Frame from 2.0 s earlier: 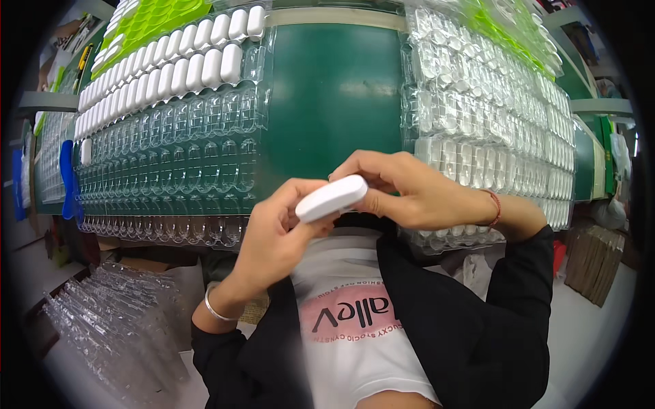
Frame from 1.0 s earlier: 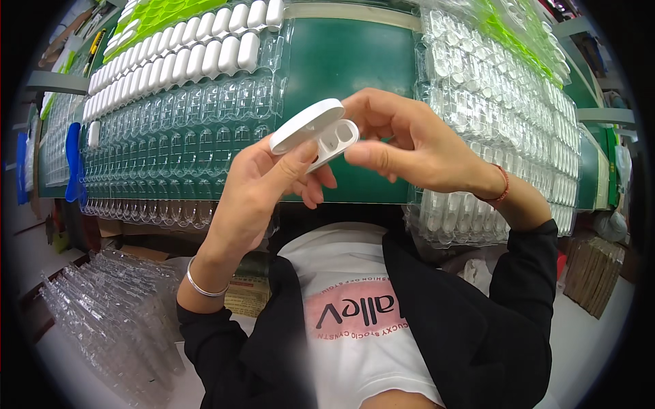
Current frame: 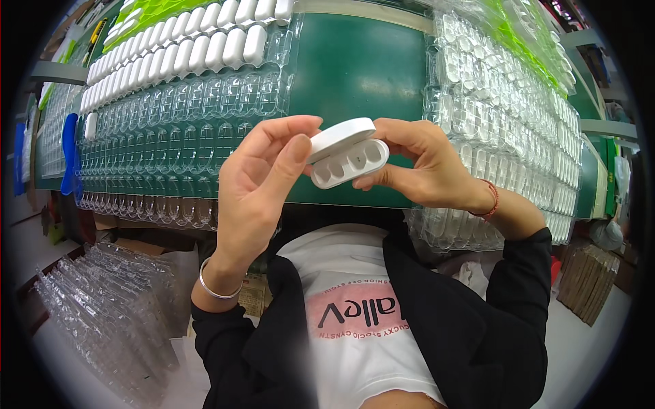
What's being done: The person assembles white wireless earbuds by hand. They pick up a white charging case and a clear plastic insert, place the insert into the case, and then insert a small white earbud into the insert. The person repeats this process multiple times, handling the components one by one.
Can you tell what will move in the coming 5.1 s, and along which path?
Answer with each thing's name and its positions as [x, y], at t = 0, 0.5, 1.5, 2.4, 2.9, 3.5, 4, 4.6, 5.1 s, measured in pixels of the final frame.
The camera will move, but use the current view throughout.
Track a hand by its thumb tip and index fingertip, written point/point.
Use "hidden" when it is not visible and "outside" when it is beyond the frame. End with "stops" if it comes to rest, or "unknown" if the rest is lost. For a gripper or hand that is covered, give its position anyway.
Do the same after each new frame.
white earbud charging case: [345, 153] [350, 202] [348, 173] [356, 184] [349, 181] [347, 182] [346, 186] [340, 169] [348, 173]
left hand: [306, 142]/[307, 117] [300, 152]/[303, 123] [309, 172]/[299, 131] [341, 212]/[325, 157] [289, 171]/[317, 186] [310, 186]/[318, 168] [324, 193]/[318, 175] [311, 174]/[304, 169] [329, 186]/[326, 152]
right hand: [359, 179]/[347, 152] [362, 203]/[344, 176] [361, 192]/[348, 166] [361, 183]/[341, 160] [358, 203]/[346, 172] [362, 181]/[340, 167] [363, 188]/[343, 168] [356, 197]/[330, 166] [363, 175]/[340, 152]

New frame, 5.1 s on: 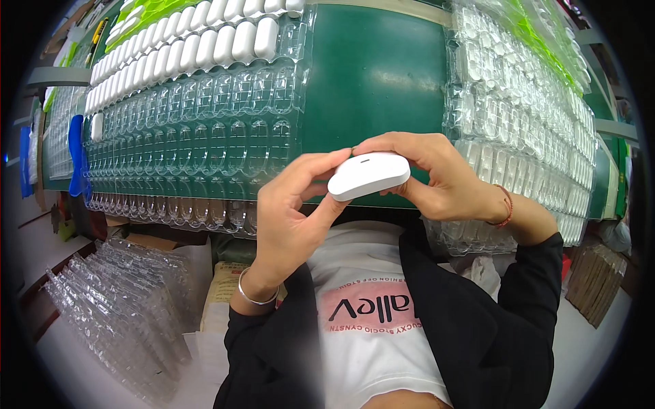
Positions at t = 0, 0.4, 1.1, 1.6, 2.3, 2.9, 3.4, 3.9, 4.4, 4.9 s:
white earbud charging case: [368, 176] [366, 147] [150, 13] [138, 2] [126, 26] stops
white charging case shell: [97, 127] [97, 127] [97, 127] [97, 125] [97, 123] [91, 111] [351, 168] [378, 135] [380, 132] [381, 152]
white charging case lid: hidden hidden hidden hidden hidden [579, 162] [550, 108] [415, 109] [411, 114] [404, 121]
left hand: [349, 191]/[346, 155] [353, 165]/[349, 143] [154, 30]/[156, 5] [133, 16]/[139, 3] [96, 131]/[95, 129] [93, 128]/[73, 112] [342, 183]/[316, 126] [367, 145]/[354, 101] [376, 144]/[359, 99] [377, 169]/[362, 122]
right hand: [385, 179]/[361, 155] [379, 176]/[371, 143] [425, 78]/[418, 61] [418, 84]/[412, 69] [423, 87]/[413, 74] [576, 158]/[577, 157] [554, 103]/[542, 99] [414, 120]/[406, 106] [411, 130]/[405, 116] [410, 138]/[407, 134]

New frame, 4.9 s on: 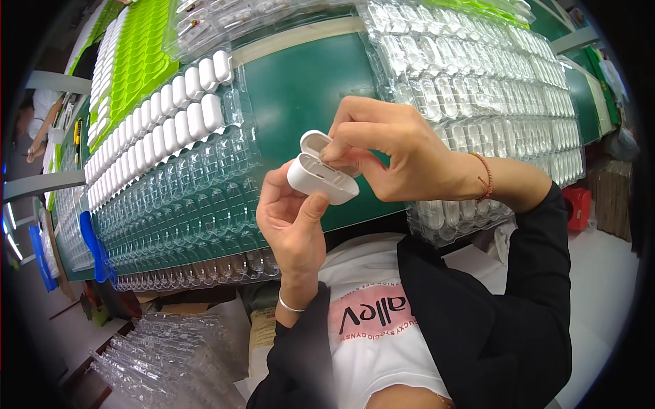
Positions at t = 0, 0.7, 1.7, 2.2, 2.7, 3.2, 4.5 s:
white charging case shell: [321, 181] [264, 164] outside stops
white charging case lid: [325, 149] [252, 136] outside outside stops
white charging case shell: hidden hidden hidden [97, 196] [102, 195] [112, 194] [315, 165]
white charging case lid: hidden hidden hidden hidden hidden [548, 97] [341, 140]
left hand: [321, 196]/[300, 160] [277, 192]/[254, 175] [228, 218]/[223, 213] [95, 199]/[95, 195] [90, 196]/[90, 196] [114, 200]/[101, 194] [328, 181]/[297, 153]
right hand: [345, 157]/[337, 157] [302, 159]/[289, 149] outside [424, 53]/[411, 44] [572, 123]/[562, 118] [547, 97]/[546, 94] [356, 157]/[333, 136]

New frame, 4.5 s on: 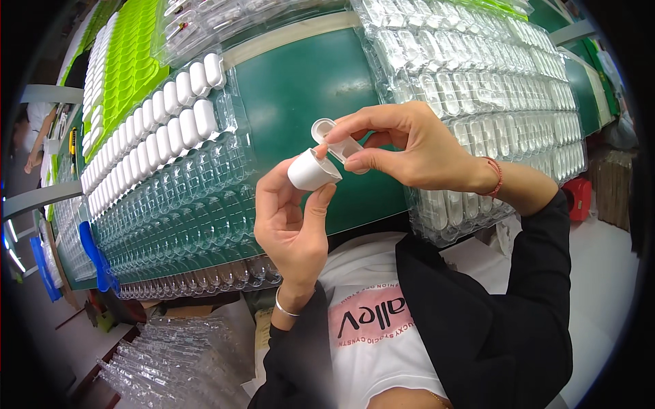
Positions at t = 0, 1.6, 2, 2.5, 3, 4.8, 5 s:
white charging case shell: [313, 171] [333, 178] [306, 165] outside outside hidden hidden
white charging case lid: [339, 144] [339, 146] [302, 135] outside outside hidden hidden
white charging case lid: hidden hidden hidden hidden hidden [354, 119] [342, 135]
left hand: [327, 187]/[294, 159] [338, 193]/[318, 162] [318, 179]/[293, 159] [294, 256]/[289, 250] [119, 243]/[119, 240] [328, 176]/[303, 138] [315, 179]/[290, 144]
right hand: [356, 161]/[330, 139] [366, 160]/[347, 155] [350, 169]/[329, 159] outside outside [367, 113]/[350, 106] [353, 139]/[338, 130]

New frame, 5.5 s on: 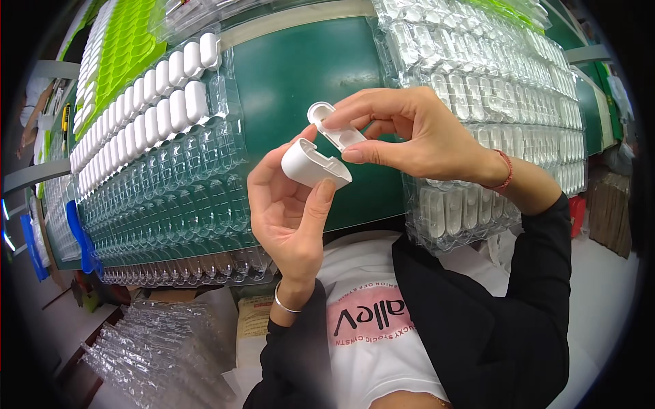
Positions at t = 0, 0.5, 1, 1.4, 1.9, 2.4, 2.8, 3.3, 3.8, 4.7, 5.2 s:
white charging case shell: [315, 166] [318, 166] [310, 162] [321, 160] [324, 153] [325, 159] [329, 158] [324, 171] outside outside outside
white charging case lid: [337, 128] [336, 136] [332, 133] [336, 135] [335, 130] [336, 130] [336, 130] [331, 139] outside outside outside
left hand: [328, 182]/[286, 143] [330, 182]/[289, 143] [319, 178]/[283, 141] [316, 167]/[298, 137] [321, 161]/[303, 132] [327, 170]/[304, 138] [338, 171]/[311, 139] [327, 185]/[308, 149] [321, 218]/[296, 185] [89, 188]/[87, 184] [70, 165]/[64, 161]
right hand: [350, 155]/[329, 125] [350, 156]/[326, 131] [349, 148]/[326, 131] [345, 145]/[331, 129] [351, 139]/[333, 129] unknown

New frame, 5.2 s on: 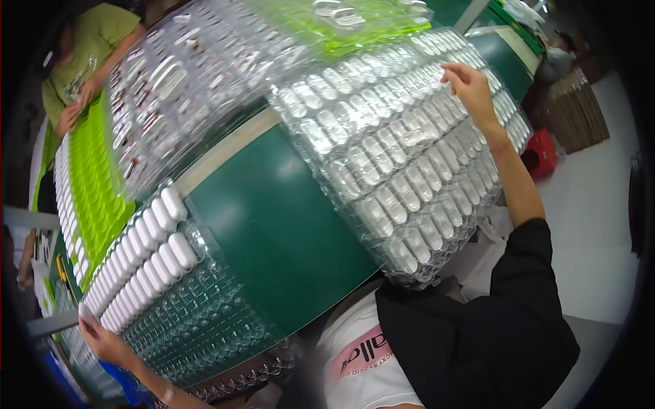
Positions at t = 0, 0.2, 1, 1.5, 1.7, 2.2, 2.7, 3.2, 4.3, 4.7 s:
white charging case shell: [88, 315] [148, 334] [284, 296] [274, 274] [278, 270] [278, 267] [272, 276] [279, 273] [286, 266] [286, 264]
white charging case lid: hidden hidden [300, 182] [283, 241] stops
left hand: [89, 319]/[80, 316] [152, 344]/[134, 337] [289, 309]/[260, 283] [286, 283]/[257, 269] [288, 279]/[262, 266] [284, 277]/[261, 262] [278, 287]/[254, 266] [287, 282]/[260, 264] [287, 277]/[258, 258] [292, 274]/[263, 253]
right hand: [446, 72]/[441, 68] [443, 54]/[444, 51] [317, 196]/[295, 175] [303, 253]/[282, 244] [303, 253]/[282, 245] [302, 251]/[284, 245] [301, 252]/[278, 243] [304, 251]/[283, 248] [298, 251]/[280, 248] [301, 247]/[282, 246]

